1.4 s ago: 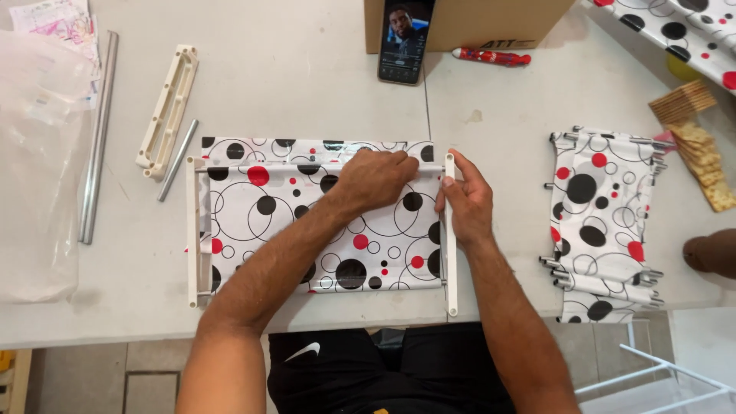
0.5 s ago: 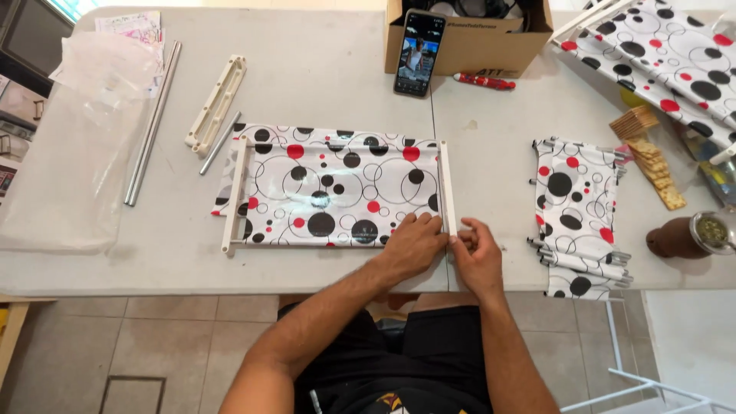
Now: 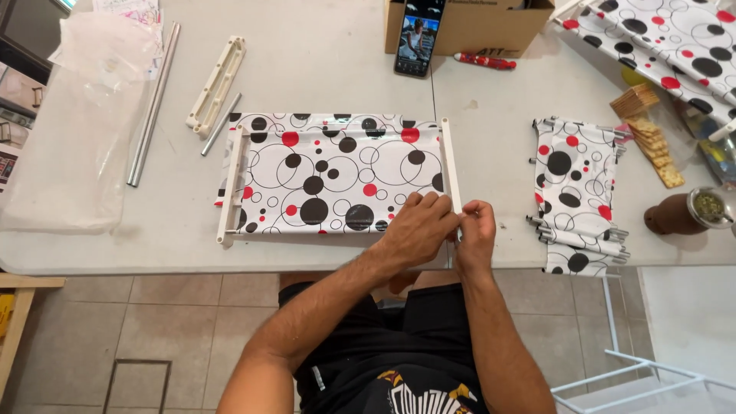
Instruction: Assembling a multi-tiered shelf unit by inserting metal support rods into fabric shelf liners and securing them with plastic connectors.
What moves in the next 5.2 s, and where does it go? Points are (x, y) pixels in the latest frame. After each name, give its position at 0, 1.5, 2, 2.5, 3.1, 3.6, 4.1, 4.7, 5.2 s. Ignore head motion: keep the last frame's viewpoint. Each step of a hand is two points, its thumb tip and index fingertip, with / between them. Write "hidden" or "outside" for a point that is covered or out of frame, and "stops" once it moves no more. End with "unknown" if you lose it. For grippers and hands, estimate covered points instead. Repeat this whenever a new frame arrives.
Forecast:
polka-dot fabric shelf tier with rods and white end connectors: (339, 182) (341, 185) (344, 180) (347, 178) (345, 178) (342, 179) (343, 179) (347, 180) (360, 177)
left hand: (456, 232)/(446, 228) (447, 232)/(450, 230) (448, 230)/(449, 231) (448, 225)/(454, 223) (447, 221)/(453, 223) (450, 223)/(454, 222) (450, 223)/(454, 222) (448, 226)/(451, 229) (291, 192)/(273, 181)
right hand: (460, 215)/(467, 207) (460, 207)/(474, 208) (461, 207)/(475, 208) (466, 204)/(477, 206) (468, 198)/(476, 201) (467, 196)/(476, 201) (467, 196)/(476, 202) (459, 199)/(475, 202) (459, 212)/(478, 186)

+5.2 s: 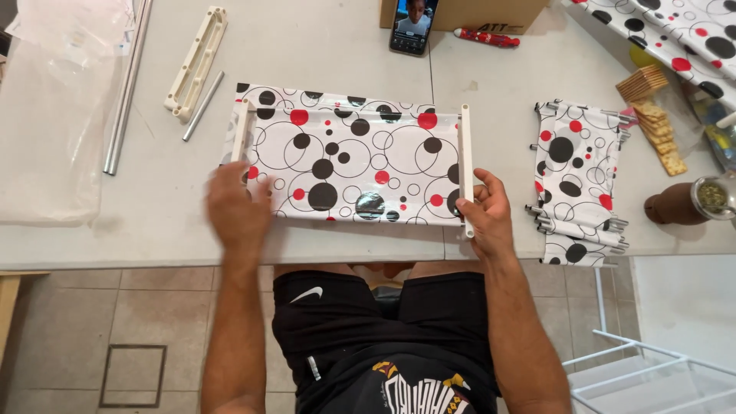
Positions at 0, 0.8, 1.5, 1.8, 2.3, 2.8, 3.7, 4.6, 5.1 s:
polka-dot fabric shelf tier with rods and white end connectors: (352, 166) (378, 217) (377, 223) (385, 254) (382, 291) (463, 189) (224, 106) (261, 104) (267, 108)
left hand: (278, 182)/(258, 171) (237, 247)/(261, 257) (197, 214)/(204, 171) (176, 215)/(188, 166) (171, 196)/(203, 220) (233, 241)/(246, 255) (217, 197)/(221, 201) (233, 206)/(235, 206) (233, 207)/(236, 208)
right hand: (456, 203)/(476, 176) (521, 230)/(500, 217) (541, 215)/(536, 190) (589, 191)/(568, 158) (599, 214)/(571, 220) (642, 269)/(607, 227) (335, 148)/(332, 148) (341, 159)/(345, 160) (341, 160)/(343, 161)

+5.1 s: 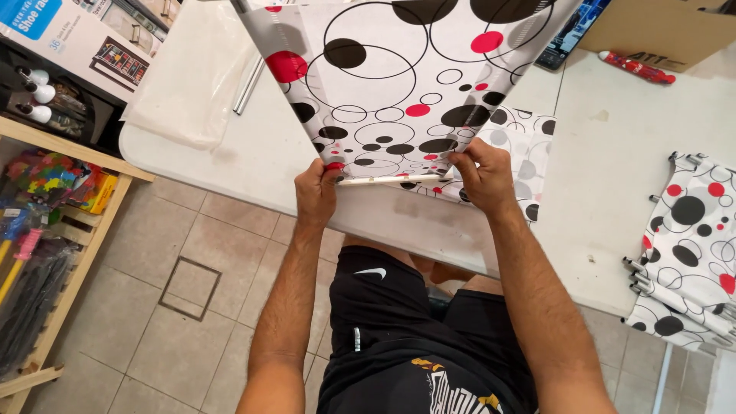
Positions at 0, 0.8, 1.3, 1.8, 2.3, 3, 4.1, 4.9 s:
polka-dot fabric shelf tier with rods and white end connectors: (397, 86) (454, 237) (478, 274) (464, 290) (466, 300) (505, 223) (469, 186) (620, 142)
left hand: (337, 170)/(336, 171) (380, 162)/(375, 162) (376, 183)/(367, 152) (337, 192)/(360, 195) (345, 188)/(345, 214) (364, 188)/(367, 199) (329, 181)/(340, 210) (352, 188)/(369, 175)
right hand: (453, 154)/(452, 155) (676, 268)/(627, 221) (655, 282)/(664, 255) (675, 278)/(633, 279) (658, 286)/(643, 308) (725, 238)/(713, 253) (610, 252)/(583, 277) (714, 313)/outside

